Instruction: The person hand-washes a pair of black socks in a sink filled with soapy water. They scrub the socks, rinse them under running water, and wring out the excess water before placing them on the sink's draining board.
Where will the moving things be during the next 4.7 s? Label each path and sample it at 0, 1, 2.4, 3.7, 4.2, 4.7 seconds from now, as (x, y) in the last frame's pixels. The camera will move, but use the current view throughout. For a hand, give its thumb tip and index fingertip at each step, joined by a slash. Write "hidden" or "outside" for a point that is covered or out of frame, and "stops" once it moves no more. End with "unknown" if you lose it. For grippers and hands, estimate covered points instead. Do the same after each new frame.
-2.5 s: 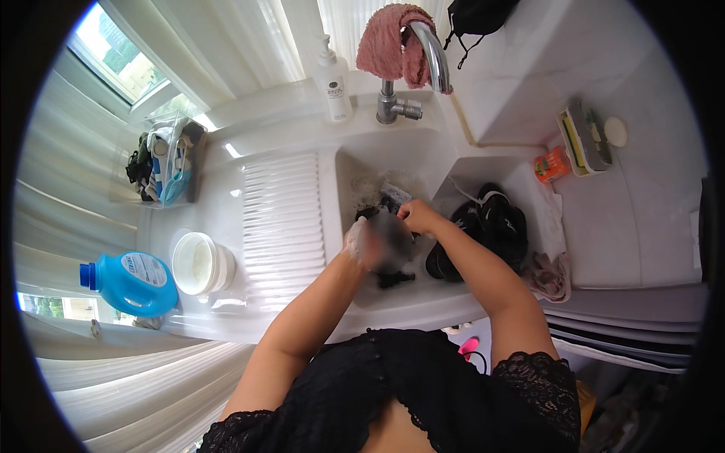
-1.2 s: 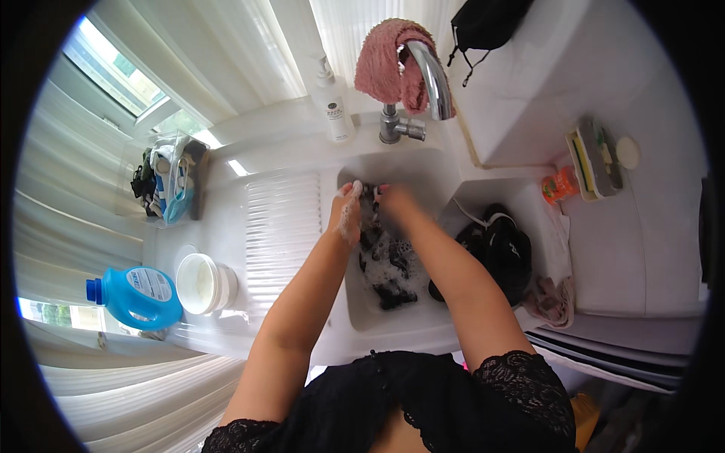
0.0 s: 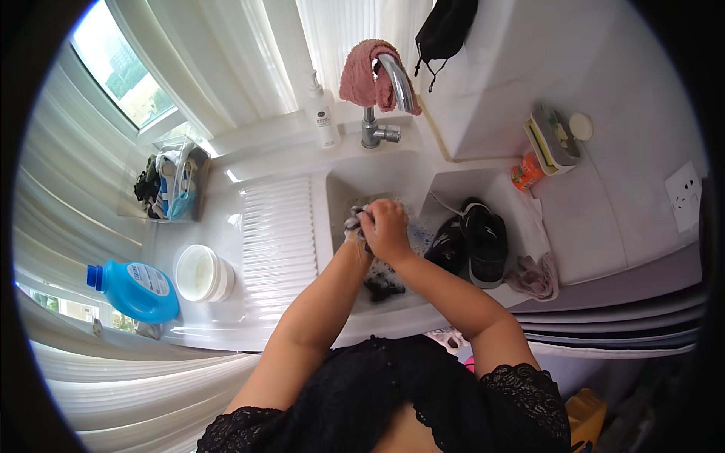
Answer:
black-and-white shoelace bundle: (359, 221) (367, 228) (372, 213) (395, 231) (383, 246) (387, 237)
left hand: (371, 197)/(389, 197) (358, 209)/(372, 209) (368, 214)/(381, 213) (362, 203)/(371, 213) (354, 220)/(367, 231) (355, 230)/(367, 243)
right hand: (362, 219)/(370, 209) (376, 214)/(367, 213) (364, 227)/(371, 214) (406, 232)/(405, 225) (397, 250)/(395, 240) (385, 235)/(382, 229)

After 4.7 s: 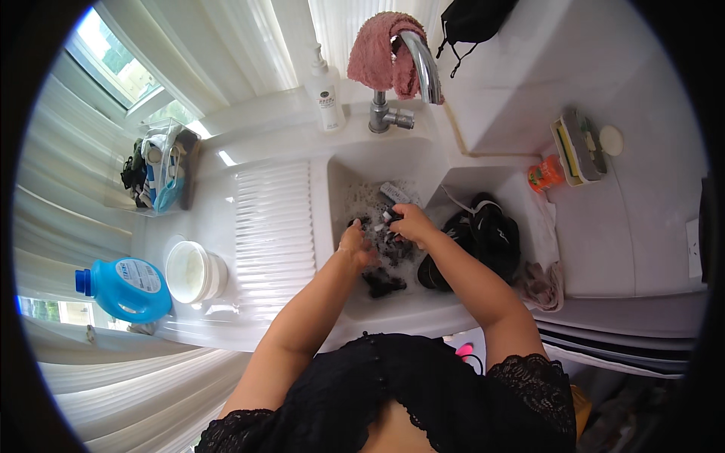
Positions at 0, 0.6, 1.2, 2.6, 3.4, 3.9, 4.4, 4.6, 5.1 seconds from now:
black-and-white shoelace bundle: (391, 230) (401, 229) (390, 233) (411, 188) (352, 200) (355, 209) (388, 213) (401, 225) (382, 240)
left hand: (357, 220)/(368, 232) (392, 201)/(408, 214) (369, 222)/(374, 231) (406, 156)/(413, 162) (339, 182)/(346, 193) (339, 195)/(348, 207) (373, 191)/(389, 197) (386, 197)/(400, 207) (374, 208)/(390, 213)
right hand: (389, 228)/(386, 221) (410, 219)/(404, 207) (410, 258)/(410, 238) (373, 222)/(378, 207) (354, 209)/(354, 199) (360, 205)/(355, 201) (402, 186)/(387, 189) (415, 202)/(385, 205) (387, 213)/(394, 225)

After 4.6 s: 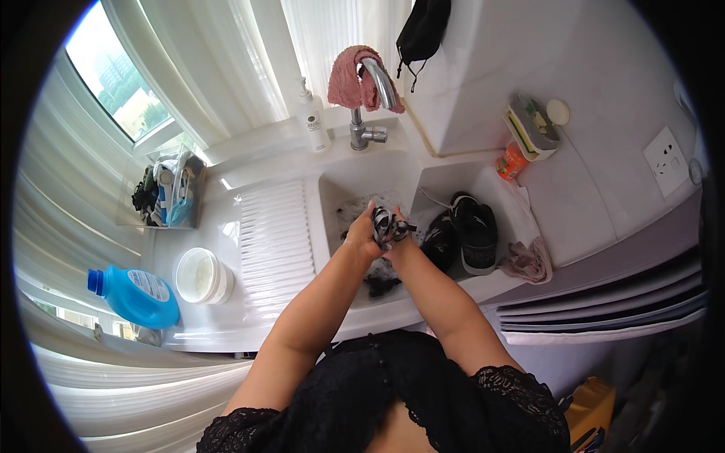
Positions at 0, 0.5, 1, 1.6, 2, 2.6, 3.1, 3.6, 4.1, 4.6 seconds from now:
black-and-white shoelace bundle: (387, 225) (371, 239) (363, 226) (355, 212) (351, 204) (344, 226) (348, 208) (374, 222) (377, 225) (366, 237)
left hand: (370, 201)/(383, 208) (362, 213)/(376, 216) (361, 216)/(375, 222) (360, 224)/(370, 227) (333, 190)/(343, 199) (332, 204)/(337, 219) (340, 203)/(353, 196) (358, 201)/(370, 204) (367, 199)/(376, 207) (342, 212)/(355, 215)
right hand: (397, 205)/(372, 210) (372, 212)/(380, 224) (360, 217)/(367, 228) (348, 236)/(358, 247) (362, 196)/(366, 200) (347, 229)/(347, 220) (349, 207)/(342, 196) (383, 225)/(378, 206) (381, 218)/(374, 206) (369, 236)/(364, 227)

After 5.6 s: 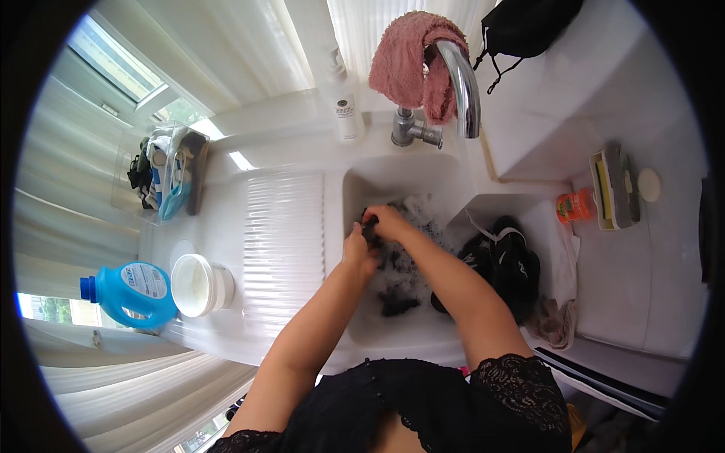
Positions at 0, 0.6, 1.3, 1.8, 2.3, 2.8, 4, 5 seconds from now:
black-and-white shoelace bundle: (369, 230) (392, 244) (376, 229) (386, 240) (416, 246) (401, 263) (393, 238) (380, 237)
left hand: (360, 223)/(373, 230) (391, 227)/(396, 228) (355, 210)/(356, 211) (364, 212)/(386, 215) (399, 217)/(408, 231) (384, 236)/(400, 243) (374, 211)/(393, 219) (369, 221)/(387, 217)
right hand: (373, 228)/(366, 220) (390, 223)/(394, 219) (378, 218)/(377, 211) (381, 247)/(375, 229) (438, 226)/(430, 227) (430, 233)/(414, 249) (400, 202)/(403, 218) (385, 243)/(378, 219)

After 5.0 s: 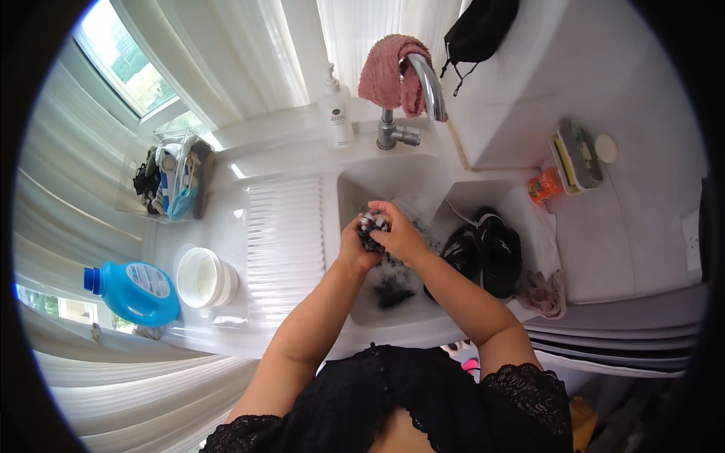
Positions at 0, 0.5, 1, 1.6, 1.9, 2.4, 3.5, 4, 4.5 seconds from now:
black-and-white shoelace bundle: (373, 229) (408, 227) (406, 229) (405, 231) (395, 230) (404, 242) (404, 236) (378, 221) (379, 224)
left hand: (362, 217)/(378, 212) (394, 233)/(416, 232) (382, 223)/(404, 229) (395, 230)/(409, 229) (386, 216)/(405, 222) (384, 218)/(394, 214) (388, 225)/(403, 223) (358, 215)/(361, 215) (355, 217)/(360, 210)
right hand: (377, 232)/(370, 212) (409, 211)/(410, 213) (384, 238)/(384, 226) (398, 226)/(411, 207) (401, 230)/(388, 223) (433, 202)/(416, 218) (426, 209)/(414, 211) (447, 208)/(439, 207) (396, 219)/(394, 201)

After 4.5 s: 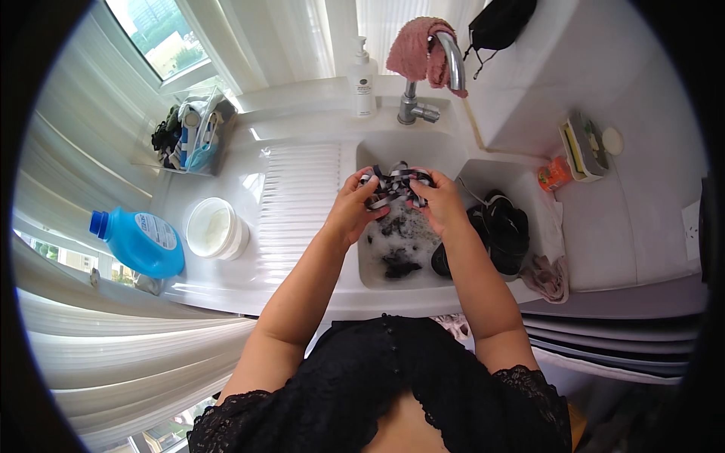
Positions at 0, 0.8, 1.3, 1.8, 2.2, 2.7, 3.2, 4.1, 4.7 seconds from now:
black-and-white shoelace bundle: (395, 187) (299, 142) (300, 150) stops
black sock: (379, 214) (379, 214) (380, 218) (398, 196) (408, 211) (428, 203) (412, 204) (424, 195) (411, 209)
left hand: (374, 177)/(378, 172) (282, 128)/(286, 133) (349, 179)/(339, 172) (380, 192)/(378, 199) (391, 191)/(398, 194) (395, 205)/(397, 208) (387, 187)/(395, 192) (383, 185)/(393, 189) (404, 188)/(413, 192)
right hand: (413, 183)/(411, 168) (415, 168)/(414, 162) (390, 236)/(399, 219) (399, 198)/(397, 193) (411, 205)/(408, 202) (443, 196)/(435, 190) (437, 202)/(435, 194) (464, 177)/(460, 174) (418, 200)/(426, 187)

